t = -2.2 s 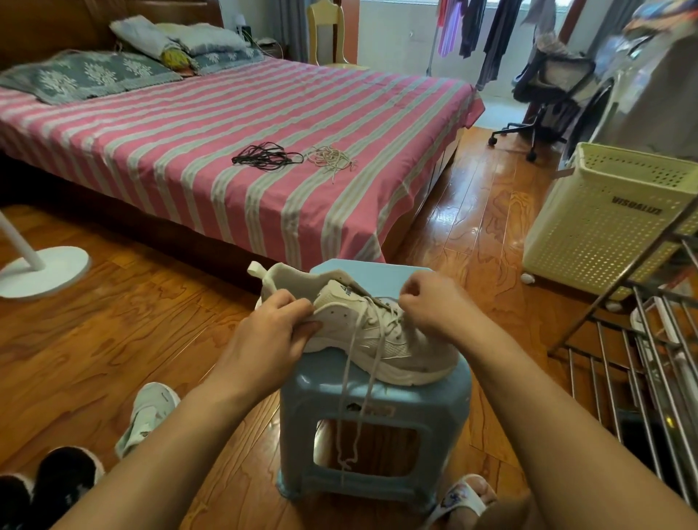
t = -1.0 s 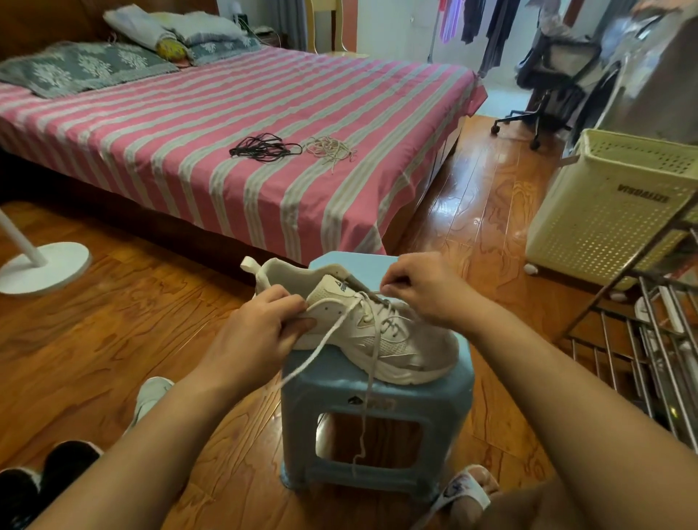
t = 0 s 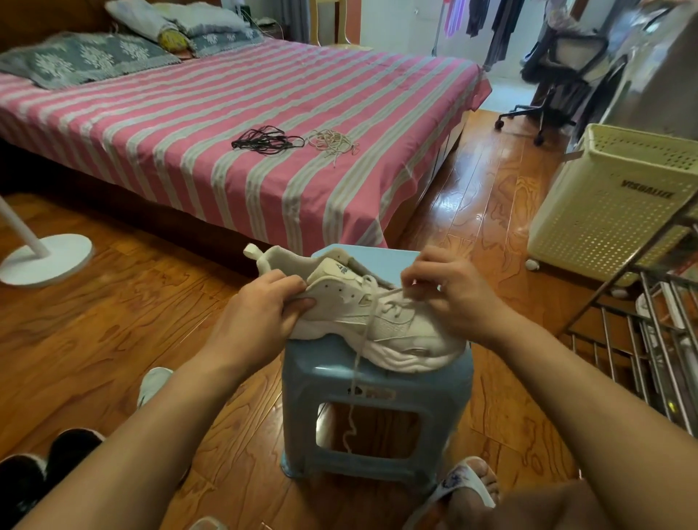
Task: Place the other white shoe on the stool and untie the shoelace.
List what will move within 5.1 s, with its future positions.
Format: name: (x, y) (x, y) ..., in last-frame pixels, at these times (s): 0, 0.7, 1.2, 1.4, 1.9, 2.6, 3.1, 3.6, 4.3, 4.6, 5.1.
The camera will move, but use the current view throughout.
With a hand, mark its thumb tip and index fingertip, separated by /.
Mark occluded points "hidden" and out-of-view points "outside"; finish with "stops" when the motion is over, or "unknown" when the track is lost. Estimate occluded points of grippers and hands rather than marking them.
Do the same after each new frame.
white sneaker: (362, 311) (355, 314) (326, 294) (332, 302) (277, 269) (275, 247) (317, 260) (325, 268) (326, 271) (319, 270) (334, 289)
flat off-white shoelace: (380, 302) (374, 307) (386, 280) (371, 287) (375, 298) (340, 321) (385, 293) (379, 287) (379, 290) (369, 287) (388, 293)
left hand: (313, 298)/(307, 302) (302, 294)/(294, 300) (277, 287)/(272, 299) (305, 300)/(298, 310) (234, 281)/(232, 290) (233, 278)/(230, 286) (290, 293)/(284, 300) (281, 286)/(276, 296) (286, 294)/(279, 302) (285, 295)/(274, 304) (292, 307)/(282, 314)
right hand: (405, 292)/(404, 290) (412, 308)/(415, 310) (428, 279)/(438, 282) (376, 317)/(379, 293) (425, 321)/(425, 302) (356, 337)/(359, 340) (382, 272)/(388, 272) (395, 286)/(391, 288) (406, 256)/(396, 247) (491, 259)/(487, 264) (478, 249)/(469, 251)

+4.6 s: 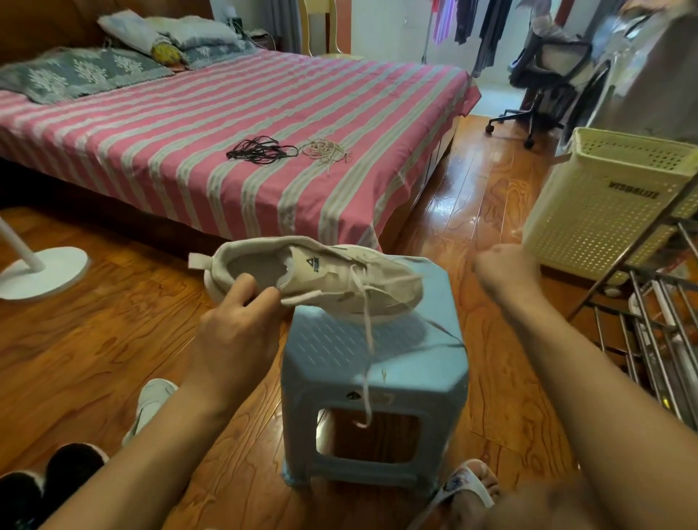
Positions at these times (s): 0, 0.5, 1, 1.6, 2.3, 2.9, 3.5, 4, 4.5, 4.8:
white sneaker: (314, 278) (330, 296) (338, 309) (342, 310) (337, 320) (328, 317) (320, 313) (321, 312) (326, 314) (330, 311)
flat off-white shoelace: (364, 293) (383, 298) (380, 312) (383, 306) (386, 311) (386, 289) (372, 294) (373, 292) (380, 289) (381, 299)
left hand: (282, 303)/(271, 312) (289, 315)/(279, 321) (301, 320)/(292, 325) (308, 322)/(302, 328) (292, 311)/(285, 321) (298, 317)/(289, 325) (294, 316)/(283, 327) (295, 312)/(286, 322) (302, 313)/(294, 322) (303, 312)/(294, 321)
right hand: (482, 263)/(478, 268) (469, 253)/(461, 255) (384, 291)/(381, 292) (391, 309)/(383, 303) (404, 306)/(404, 308) (371, 318)/(373, 319) (363, 328)/(368, 314) (357, 313)/(370, 315) (357, 326)/(367, 311) (387, 317)/(393, 315)

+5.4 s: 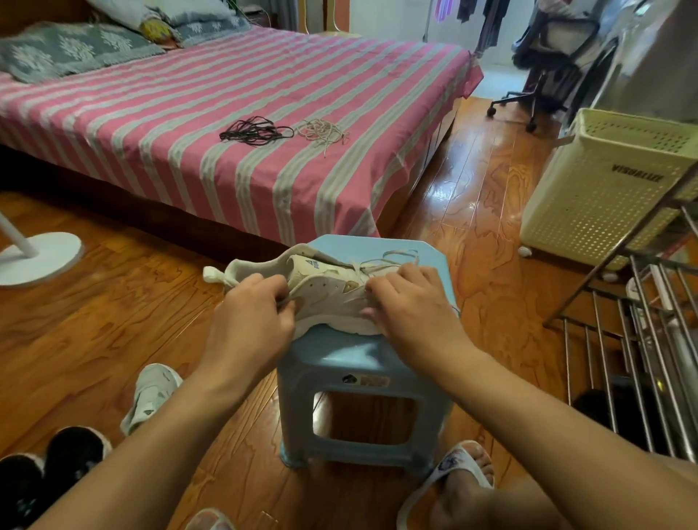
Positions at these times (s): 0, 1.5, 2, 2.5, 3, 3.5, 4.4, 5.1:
white sneaker: (323, 291) (232, 222) (297, 240) (305, 250) (225, 230) (305, 265) (295, 265) (281, 269)
flat off-white shoelace: (376, 268) (342, 289) (369, 281) (375, 279) (346, 293) (369, 288) (348, 255) (347, 283)
left hand: (296, 294)/(290, 305) (195, 261)/(195, 267) (264, 278)/(260, 293) (276, 279)/(270, 293) (188, 267)/(190, 275) (276, 290)/(266, 309) (258, 288)/(251, 294) (229, 282)/(223, 289)
right hand: (364, 306)/(376, 296) (416, 350)/(414, 349) (375, 261)/(376, 265) (378, 271)/(376, 281) (491, 244)/(487, 259) (373, 275)/(382, 284) (350, 303)/(357, 245) (384, 322)/(386, 252)

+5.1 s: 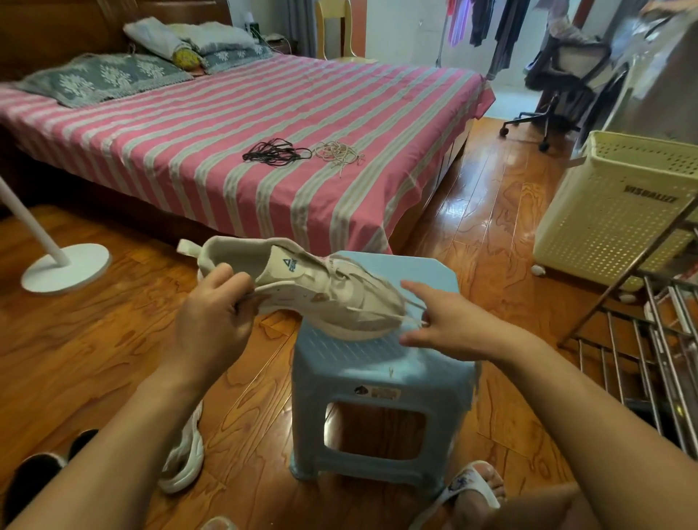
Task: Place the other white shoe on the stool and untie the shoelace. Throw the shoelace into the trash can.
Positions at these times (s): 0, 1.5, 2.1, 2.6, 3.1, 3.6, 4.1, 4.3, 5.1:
white sneaker: (300, 283) (242, 258) (297, 267) (275, 278) (225, 256) (376, 282) (382, 278) stops
flat off-white shoelace: (360, 297) (376, 307) (369, 281) (378, 283) (521, 330) (468, 249) (193, 198) outside hidden
left hand: (252, 294)/(247, 300) (196, 285)/(195, 290) (261, 289)/(251, 295) (222, 294)/(214, 298) (182, 289)/(185, 292) (362, 294)/(350, 282) (127, 282)/(153, 333) unknown
right hand: (395, 335)/(398, 269) (451, 291)/(465, 285) (381, 304)/(374, 264) (417, 283)/(406, 275) (513, 275)/(503, 289) (496, 208)/(488, 235) outside/(279, 27) outside outside

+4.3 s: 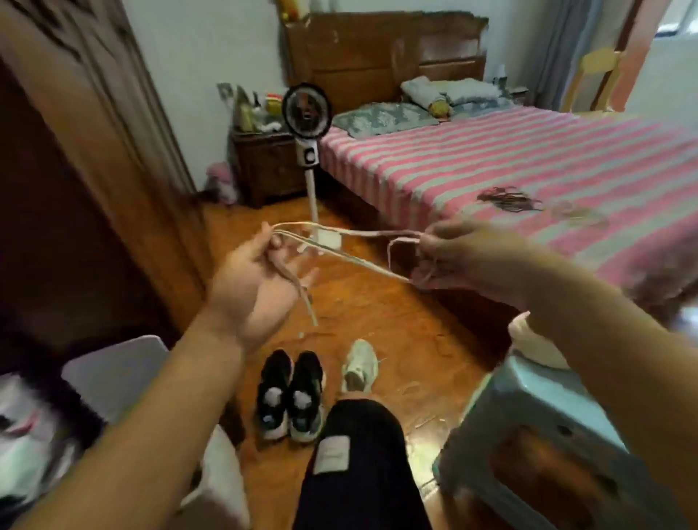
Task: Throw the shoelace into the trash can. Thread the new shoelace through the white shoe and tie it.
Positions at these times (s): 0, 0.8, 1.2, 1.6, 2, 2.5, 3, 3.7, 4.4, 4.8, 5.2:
white shoelace: (573, 213) (573, 213) (573, 213) (573, 213) (588, 208) outside (659, 186) (448, 302) (348, 373) (358, 372) (388, 288)
thin beige shoelace: (580, 217) (580, 217) (580, 217) (580, 217) (580, 217) (580, 217) (580, 217) (580, 217) (436, 413) (412, 437) (454, 268)
left hand: (271, 228)/(276, 244) (230, 375)/(232, 381) (513, 262)/(520, 268) (518, 239)/(517, 245) (542, 238)/(545, 244) (608, 227)/(600, 236) outside (477, 322)/(474, 288) (350, 350)/(353, 366) (366, 341)/(367, 355) (397, 263)/(402, 276)
right hand: (419, 245)/(419, 257) (286, 347)/(285, 354) (622, 259)/(622, 271) (574, 233)/(568, 225) (609, 236)/(606, 237) outside outside (452, 292)/(444, 296) (427, 409)/(444, 395) (417, 418)/(425, 418) (466, 243)/(467, 243)

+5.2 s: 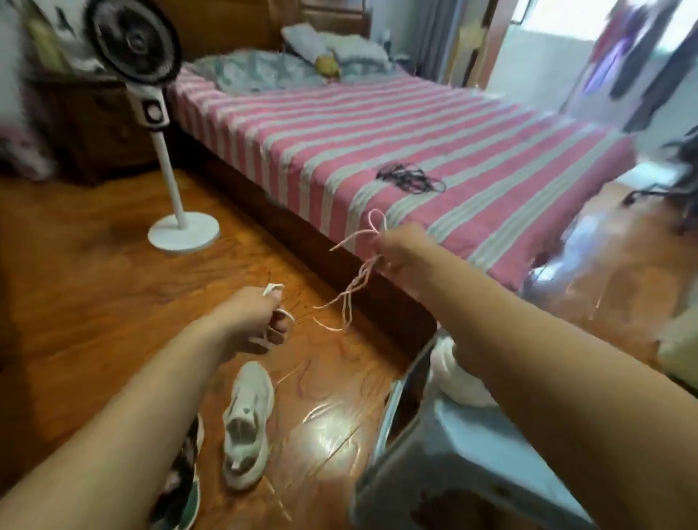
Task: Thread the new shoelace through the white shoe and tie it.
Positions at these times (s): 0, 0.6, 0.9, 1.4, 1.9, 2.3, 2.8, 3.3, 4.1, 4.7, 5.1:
white sneaker: (458, 374) (458, 374) (458, 374) (458, 374) (458, 374) (458, 374) (488, 358) (481, 401) (482, 401) (480, 395) (484, 400)
white shoelace: (273, 317) (406, 186) (429, 191) (599, 449) (632, 487) outside outside (656, 476) (622, 453) (637, 515) outside
thin beige shoelace: (358, 273) (507, 148) (488, 214) stops
left hand: (280, 288)/(289, 309) (409, 152)/(412, 166) (441, 153)/(436, 176) (557, 430)/(546, 451) (538, 376)/(562, 412) outside (500, 379)/(535, 387) (521, 354)/(535, 337) (607, 436)/(603, 425) (592, 443)/(590, 441) (575, 437)/(591, 422)
right hand: (373, 248)/(374, 247) (514, 120)/(516, 114) (490, 178)/(467, 150) (657, 366)/(638, 399) (695, 525)/(668, 499) outside/(664, 418) outside/(697, 392) (637, 458)/(629, 460) (599, 449)/(597, 454) (586, 444)/(600, 437) (581, 444)/(586, 388)

